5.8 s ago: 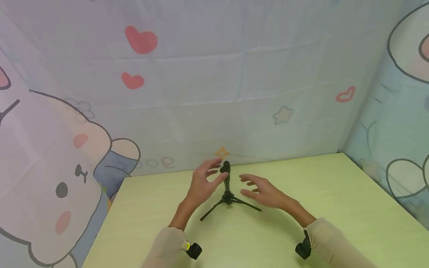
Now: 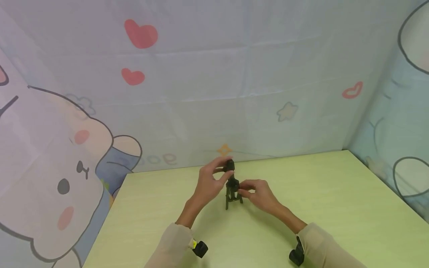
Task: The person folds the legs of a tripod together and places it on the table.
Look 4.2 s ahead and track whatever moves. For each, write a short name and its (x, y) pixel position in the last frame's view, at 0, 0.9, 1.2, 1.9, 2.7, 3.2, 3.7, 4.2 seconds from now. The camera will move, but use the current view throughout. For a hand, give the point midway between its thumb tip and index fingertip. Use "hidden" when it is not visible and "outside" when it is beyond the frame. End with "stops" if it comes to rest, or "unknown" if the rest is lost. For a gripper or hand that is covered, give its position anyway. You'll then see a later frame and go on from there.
left hand: (231, 163) (223, 198) (225, 201) (226, 200) stops

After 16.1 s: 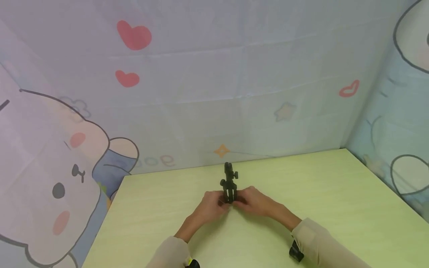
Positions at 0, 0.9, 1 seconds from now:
left hand: (227, 199) (231, 167) (231, 167)

